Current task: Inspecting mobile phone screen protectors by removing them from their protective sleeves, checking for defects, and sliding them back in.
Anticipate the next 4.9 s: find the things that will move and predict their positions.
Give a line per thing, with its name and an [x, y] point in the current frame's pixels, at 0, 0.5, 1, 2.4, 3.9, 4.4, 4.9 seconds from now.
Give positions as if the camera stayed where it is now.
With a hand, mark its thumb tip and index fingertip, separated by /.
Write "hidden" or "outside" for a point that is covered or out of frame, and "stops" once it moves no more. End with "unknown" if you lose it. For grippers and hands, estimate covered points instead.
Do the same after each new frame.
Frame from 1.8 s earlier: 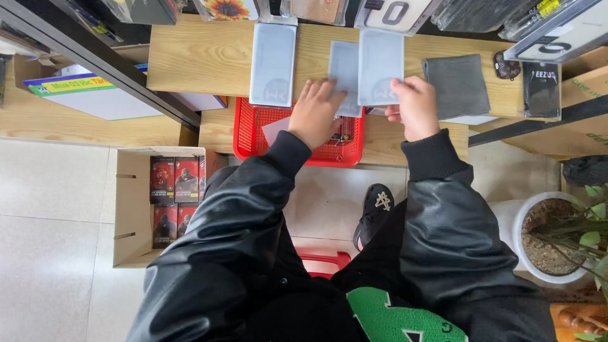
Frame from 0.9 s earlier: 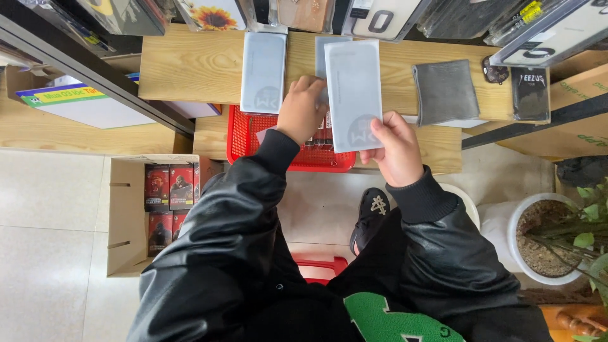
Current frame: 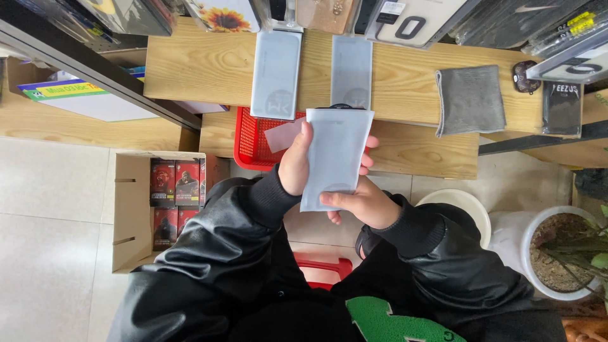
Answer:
frosted white protective sleeve: [335, 159] [341, 160] [354, 200] [353, 227] [294, 169] [287, 164] [310, 180]
black glass screen protector: [341, 106] [346, 102] [374, 143] [382, 172] [319, 162] [314, 157] [334, 180]
left hand: [296, 120]/[369, 130] [322, 142]/[371, 145] [364, 188]/[394, 174] [350, 164]/[396, 180] [286, 115]/[332, 99] [280, 114]/[326, 94] [313, 129]/[350, 123]
right hand: [319, 195]/[324, 206] [332, 188]/[330, 185] [409, 163]/[370, 118] [445, 117]/[399, 108] [332, 234]/[306, 187] [339, 252]/[304, 207] [345, 194]/[331, 141]

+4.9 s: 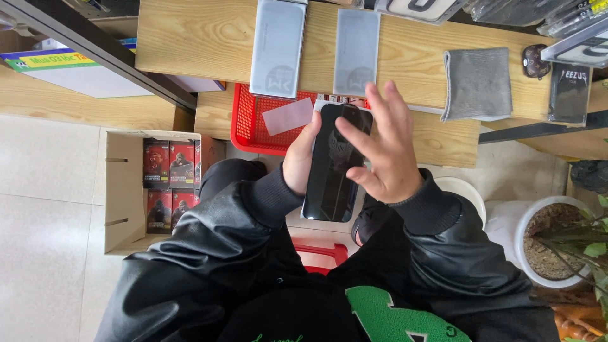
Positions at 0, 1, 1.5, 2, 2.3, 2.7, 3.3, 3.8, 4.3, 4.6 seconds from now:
frosted white protective sleeve: [312, 161] [346, 178] [364, 187] [313, 99] [313, 102] [314, 107] [359, 201] [362, 191] [311, 105] [305, 102]
black glass screen protector: [336, 162] [321, 141] [339, 169] [329, 155] [321, 141] [332, 159] [344, 175] [337, 164] [338, 159] [333, 158]
left hand: [317, 108]/[355, 103] [291, 94]/[339, 84] [325, 118]/[364, 132] [311, 104]/[362, 111] [291, 93]/[340, 87] [311, 110]/[359, 113] [335, 130]/[355, 119] [315, 118]/[357, 125] [311, 107]/[358, 104] [305, 98]/[347, 99]
right hand: [349, 177]/[335, 121] [327, 243]/[292, 204] [367, 172]/[339, 125] [345, 203]/[328, 147] [316, 243]/[285, 204] [333, 207]/[304, 161] [360, 175]/[343, 120] [367, 157]/[361, 97] [372, 157]/[371, 92] [363, 172]/[365, 101]

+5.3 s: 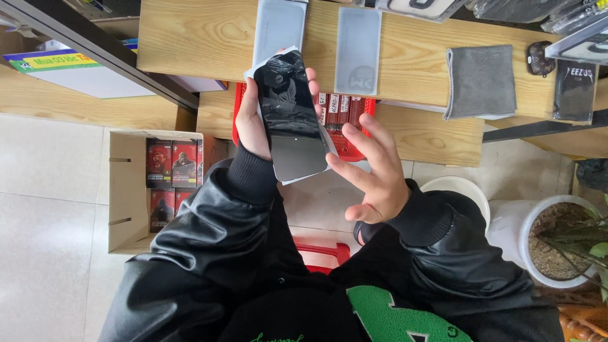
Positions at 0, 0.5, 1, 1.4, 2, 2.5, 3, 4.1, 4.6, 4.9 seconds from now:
frosted white protective sleeve: [325, 143] [288, 152] [313, 173] [312, 174] [299, 151] [318, 147] [342, 155] [314, 134] [318, 136] [321, 136]
black glass screen protector: [290, 116] [305, 122] [292, 119] [295, 119] [318, 130] [340, 152] [349, 172] [393, 143] [393, 147] [394, 148]
left hand: [250, 76]/[284, 53] [261, 82]/[282, 56] [243, 80]/[277, 51] [243, 80]/[278, 53] [279, 87]/[302, 65] [327, 119]/[343, 86] [370, 177]/[371, 105] [320, 111]/[326, 74] [320, 108]/[334, 76] [318, 109]/[335, 79]
right hand: [354, 218]/[328, 159] [333, 233]/[303, 187] [355, 217]/[329, 166] [355, 220]/[331, 168] [346, 240]/[314, 192] [361, 204]/[325, 163] [380, 179]/[358, 127] [450, 113]/[368, 112] [451, 123]/[372, 117] [450, 121]/[372, 123]

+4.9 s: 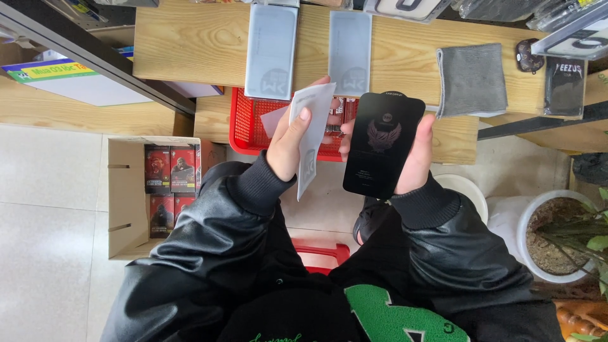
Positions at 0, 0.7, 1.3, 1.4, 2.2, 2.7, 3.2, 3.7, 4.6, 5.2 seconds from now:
frosted white protective sleeve: [313, 136] [314, 136] [315, 137] [315, 137] [315, 137] [308, 133] [318, 131] [331, 133] [336, 139] [329, 132]
black glass screen protector: [384, 145] [383, 148] [382, 142] [382, 141] [384, 141] [384, 140] [383, 142] [401, 127] [381, 138] [412, 112]
left hand: [308, 109]/[326, 79] [311, 109]/[330, 83] [309, 108]/[330, 83] [309, 109]/[330, 83] [308, 107]/[328, 81] [303, 99]/[319, 79] [312, 106]/[320, 107] [328, 121]/[320, 126] [332, 134]/[344, 120] [331, 126]/[338, 122]
right hand: [437, 117]/[362, 121] [436, 120]/[361, 123] [431, 109]/[358, 111] [429, 106]/[358, 110] [435, 108]/[362, 109] [435, 108]/[357, 109] [429, 118]/[366, 94] [432, 141]/[430, 76] [423, 127]/[411, 72] [472, 100]/[457, 66]

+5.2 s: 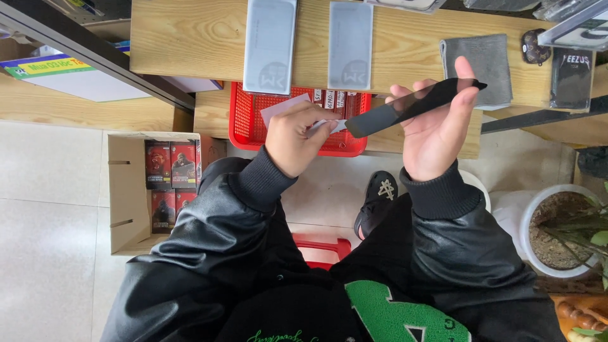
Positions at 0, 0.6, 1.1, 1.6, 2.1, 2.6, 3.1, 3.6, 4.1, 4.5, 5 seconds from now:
frosted white protective sleeve: [329, 127] [328, 129] [338, 134] [329, 151] [333, 153] [339, 154] [317, 130] [326, 133] [344, 157] [344, 162] [328, 114]
black glass screen protector: [413, 106] [406, 105] [398, 106] [358, 108] hidden hidden hidden hidden hidden hidden hidden
left hand: [331, 121]/[338, 117] [333, 125]/[340, 122] [347, 135]/[351, 122] [333, 118]/[343, 118] [330, 108]/[344, 112] [347, 132]/[347, 124] [299, 89]/[306, 101] [305, 101]/[314, 120] [342, 125]/[333, 144] [349, 130]/[334, 150] [319, 94]/[320, 111]
right hand: [475, 94]/[460, 59] [467, 85]/[447, 68] [432, 89]/[440, 74] [349, 126]/[371, 85] [347, 136]/[354, 108] [353, 131]/[356, 115] [312, 183]/[313, 186] [310, 170]/[306, 174] [380, 115]/[370, 140] [381, 107]/[374, 135] [330, 140]/[328, 162]

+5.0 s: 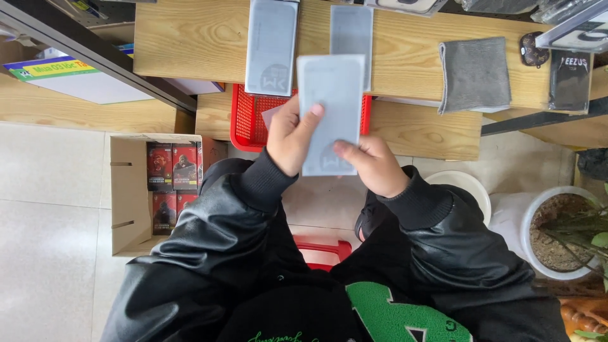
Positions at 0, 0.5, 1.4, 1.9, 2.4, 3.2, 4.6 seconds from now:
frosted white protective sleeve: [331, 115] [315, 131] [281, 48] [265, 45] [272, 43] stops
frosted sleeve with screen protector inside: [351, 46] [351, 46] [351, 46] [351, 46] [351, 46] [351, 48] [362, 91]
left hand: [322, 95]/[323, 112] [307, 88]/[309, 105] [269, 55]/[252, 19] [252, 55]/[258, 34] [302, 66]/[269, 45] [297, 70]/[266, 38] [294, 69]/[267, 40]
right hand: [332, 141]/[330, 162] [324, 151]/[323, 171] [343, 129]/[337, 142] [334, 143]/[331, 145] [329, 148]/[328, 145] [358, 82]/[359, 110] [368, 130]/[364, 141]

